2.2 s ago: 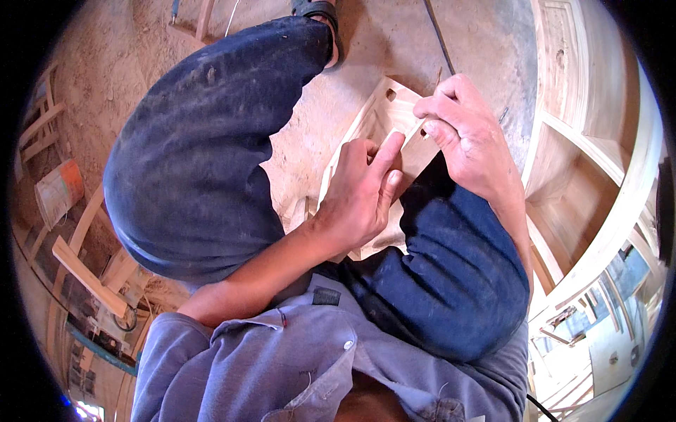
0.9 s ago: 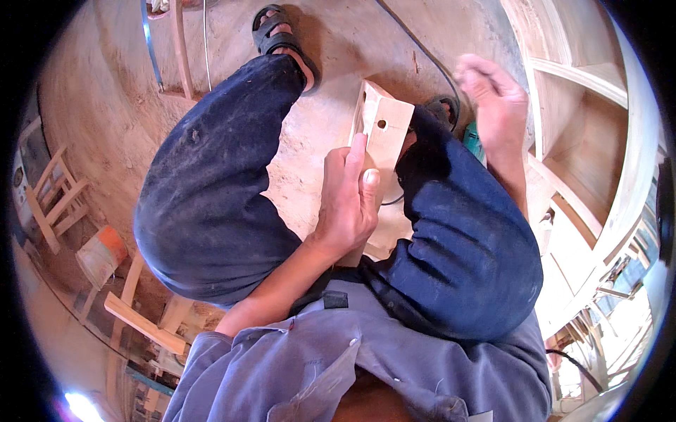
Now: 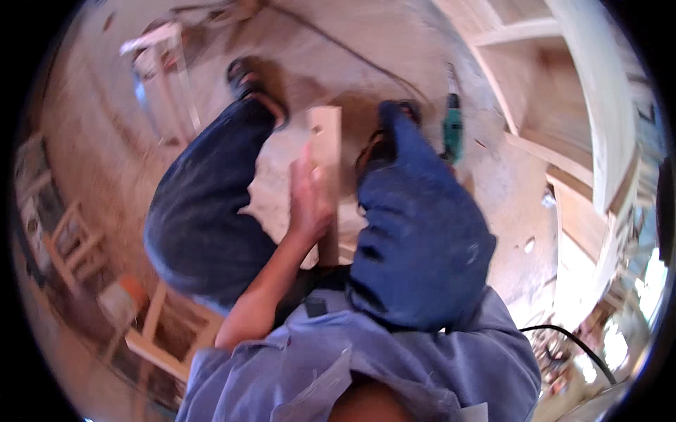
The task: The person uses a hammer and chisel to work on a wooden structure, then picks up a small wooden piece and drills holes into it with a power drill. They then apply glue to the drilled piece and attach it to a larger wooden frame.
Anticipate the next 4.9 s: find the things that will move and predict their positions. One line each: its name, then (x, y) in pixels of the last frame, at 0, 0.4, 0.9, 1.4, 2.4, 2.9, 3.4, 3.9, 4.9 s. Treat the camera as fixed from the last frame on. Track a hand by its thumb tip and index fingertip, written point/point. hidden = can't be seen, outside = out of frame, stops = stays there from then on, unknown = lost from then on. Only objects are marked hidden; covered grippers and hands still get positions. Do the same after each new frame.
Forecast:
wooden cabinet door panel: (325, 174) (334, 167) (337, 161) (338, 171) stops
teal power drill: (453, 129) (552, 128) (585, 150) (537, 133) (482, 142) (501, 125) (500, 130) (513, 141) (515, 133)
left hand: (320, 171)/(307, 143) (328, 150)/(316, 127) (328, 137)/(317, 114) (335, 146)/(323, 122) (341, 152)/(328, 125) (347, 160)/(333, 131) stops
right hand: (425, 161)/(428, 158) (531, 197)/(538, 184) (581, 279)/(628, 243) (568, 272)/(622, 216) (550, 313)/(553, 181) (563, 333)/(578, 190) (562, 331)/(574, 200) (562, 317)/(590, 203) (587, 286)/(603, 154)

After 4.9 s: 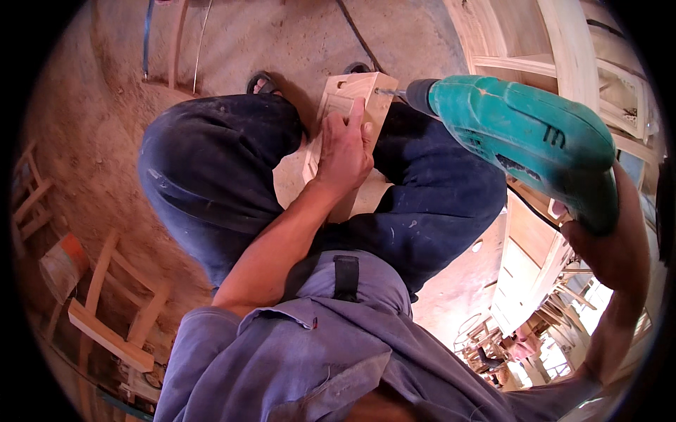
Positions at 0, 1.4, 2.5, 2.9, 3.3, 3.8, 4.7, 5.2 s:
wooden cabinet door panel: (349, 135) (338, 131) (337, 122) (330, 126) stops
teal power drill: (525, 135) (531, 163) (521, 171) (523, 174) (520, 160) (521, 152) (520, 140) (521, 136)
left hand: (370, 129)/(361, 100) (343, 163)/(328, 125) (358, 165)/(340, 116) (521, 185)/(547, 159) (531, 154)/(543, 107) (522, 139)/(536, 82) (514, 137)/(533, 85) (511, 127)/(529, 69)
right hand: (573, 232)/(583, 156) (546, 248)/(569, 197) (549, 264)/(582, 210) (539, 293)/(580, 232) (545, 298)/(582, 207) (556, 307)/(590, 196) (568, 296)/(580, 169) (560, 286)/(578, 164)

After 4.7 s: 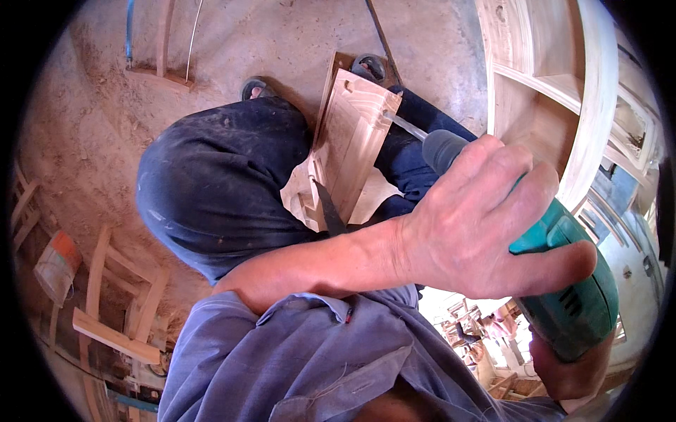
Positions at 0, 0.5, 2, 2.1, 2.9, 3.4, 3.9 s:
teal power drill: (544, 237) (546, 234) (537, 217) (540, 222) (535, 228) (535, 227) (600, 244)
left hand: (543, 259)/(578, 253) (544, 249)/(584, 241) (534, 224)/(570, 204) (535, 224)/(570, 206) (526, 217)/(559, 199) (528, 227)/(565, 208) (421, 179)/(384, 109)
right hand: (540, 348)/(580, 260) (537, 339)/(580, 253) (530, 306)/(577, 232) (528, 306)/(576, 233) (518, 315)/(540, 222) (511, 332)/(545, 237) (575, 341)/(595, 282)

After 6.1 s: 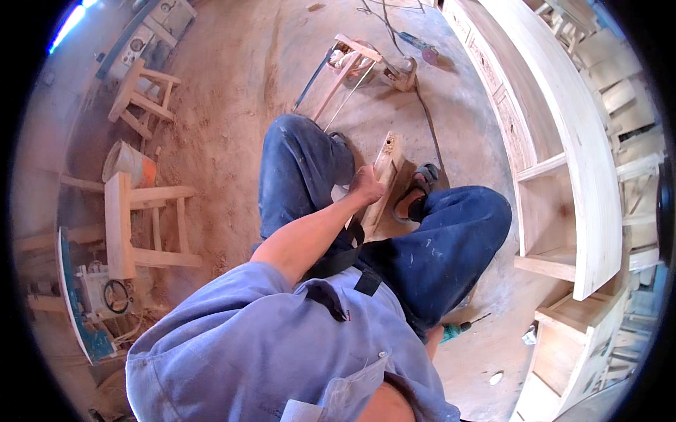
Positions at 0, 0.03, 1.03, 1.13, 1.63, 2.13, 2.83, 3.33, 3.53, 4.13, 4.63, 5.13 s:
wooden cabinet door panel: (382, 174) (378, 173) (294, 70) (287, 71) (291, 69) (276, 68) (269, 66) (284, 62) (291, 78) (297, 90) stops
wooden frame saw: (337, 82) (337, 82) (337, 82) (337, 82) (337, 82) (327, 57) (318, 55) stops
reddish bucket with crumpled plastic: (352, 68) (352, 68) (352, 68) (352, 68) (352, 68) (352, 68) (351, 61) (351, 79) (342, 92) stops
left hand: (378, 182)/(377, 169) (373, 181)/(372, 169) (288, 72)/(285, 71) (281, 73)/(277, 71) (279, 72)/(276, 70) (263, 67)/(255, 65) (259, 62)/(241, 65) (272, 64)/(264, 60) (280, 75)/(274, 72) (286, 79)/(283, 77) (291, 76)/(287, 77) (291, 75)/(289, 76)
right hand: (439, 322)/(434, 321) (443, 319)/(438, 318) (413, 83)/(425, 72) (410, 74)/(426, 64) (413, 61)/(416, 54) (358, 45)/(365, 48) (350, 72)/(357, 72) (339, 101)/(339, 101) (342, 103)/(344, 103) (342, 108)/(342, 106) (360, 108)/(361, 109) (359, 99)/(357, 92)

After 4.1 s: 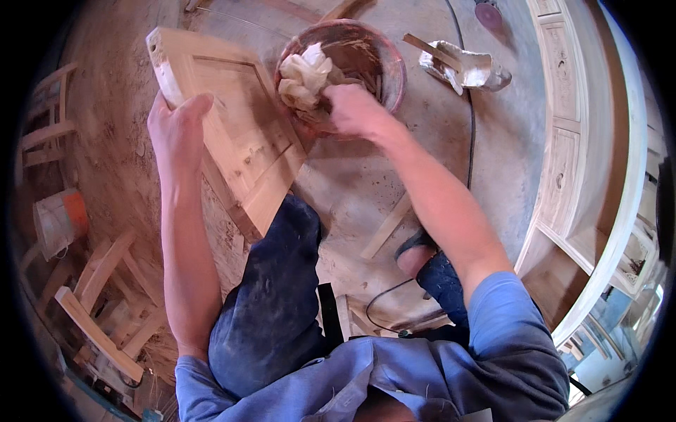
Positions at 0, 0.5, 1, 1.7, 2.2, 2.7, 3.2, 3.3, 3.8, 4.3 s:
wooden cabinet door panel: (235, 127) (240, 110) (238, 115) (240, 119) (236, 125) (243, 107) (239, 112) stops
cut-open plastic glue jug: (463, 69) (463, 69) (463, 69) (463, 69) (463, 69) (463, 69) (455, 67) (459, 68) (462, 71) (467, 135)
small wooden dowels: hidden hidden hidden (387, 63) (377, 77) (471, 86) (479, 95) (481, 97) (487, 105) (470, 143)
left hand: (201, 97)/(195, 81) (212, 75)/(206, 67) (213, 69)/(210, 62) (214, 67)/(210, 62) (216, 69)/(209, 62) (213, 70)/(206, 62) (210, 75)/(205, 67) (209, 75)/(204, 67) (211, 73)/(203, 66) (214, 68)/(207, 61)
right hand: (330, 110)/(328, 100) (356, 87)/(356, 84) (361, 83)/(357, 64) (393, 67)/(378, 52) (381, 72)/(376, 48) (464, 77)/(461, 76) (466, 74)/(460, 70) (474, 82)/(468, 65) (492, 98)/(488, 80) (488, 133)/(473, 120)

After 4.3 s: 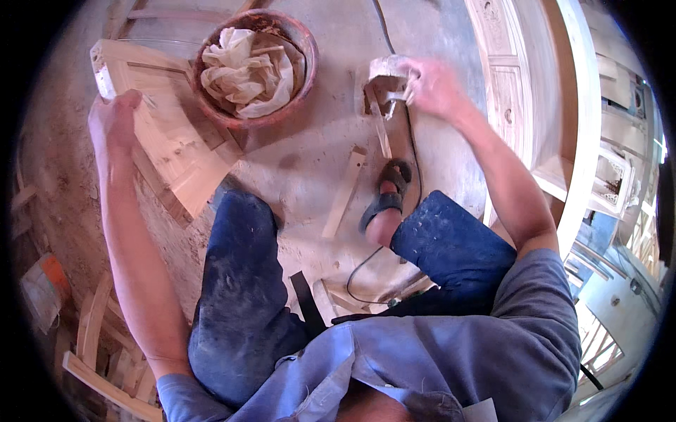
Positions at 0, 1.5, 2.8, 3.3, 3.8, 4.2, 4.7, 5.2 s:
wooden cabinet door panel: (167, 127) (306, 312) (333, 328) stops
flat wooden glue stick: (379, 124) (439, 191) (397, 248) (414, 316) (427, 335) (428, 338) (396, 265) (378, 127)
small wooden dowels: (399, 96) (405, 240) (373, 289) (498, 308) (489, 329) (497, 325) (484, 282) (476, 262)
left hand: (134, 93)/(129, 88) (303, 270)/(264, 231) (393, 279)/(379, 253) (392, 322)/(393, 307) (396, 336)/(402, 329) (393, 337)/(404, 334) (373, 284)/(366, 270) (383, 140)/(364, 128)
right hand: (416, 82)/(398, 73) (409, 231)/(409, 229) (375, 283)/(373, 274) (507, 312)/(509, 305) (504, 330)/(506, 326) (512, 327)/(513, 321) (501, 282)/(494, 275) (491, 259)/(483, 256)

